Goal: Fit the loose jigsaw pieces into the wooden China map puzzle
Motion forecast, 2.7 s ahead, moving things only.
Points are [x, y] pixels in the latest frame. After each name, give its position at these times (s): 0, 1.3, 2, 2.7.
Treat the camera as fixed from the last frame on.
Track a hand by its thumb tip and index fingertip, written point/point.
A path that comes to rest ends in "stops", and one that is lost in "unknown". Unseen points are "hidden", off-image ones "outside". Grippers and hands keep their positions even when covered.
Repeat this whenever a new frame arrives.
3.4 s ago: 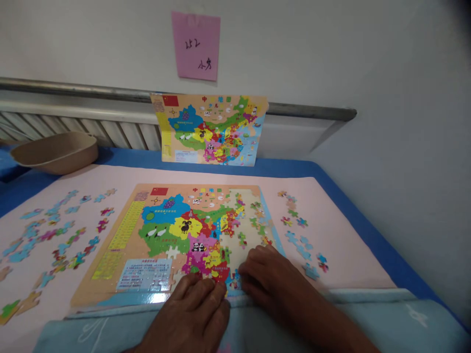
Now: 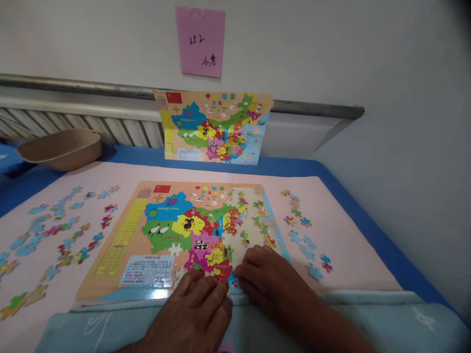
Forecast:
left hand: [233, 318]/[229, 301] [249, 349]/[232, 301] outside/[233, 302] outside
right hand: [238, 278]/[241, 286] [240, 271]/[248, 286] [242, 272]/[246, 282] [248, 271]/[250, 283]

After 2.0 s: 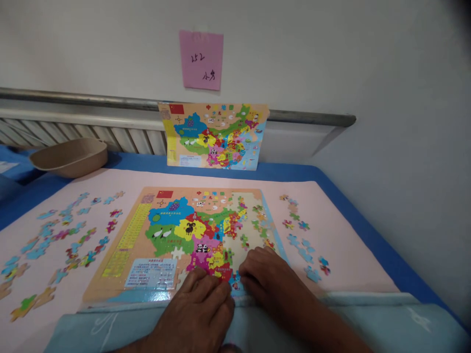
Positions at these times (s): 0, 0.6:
left hand: outside/[233, 303] outside

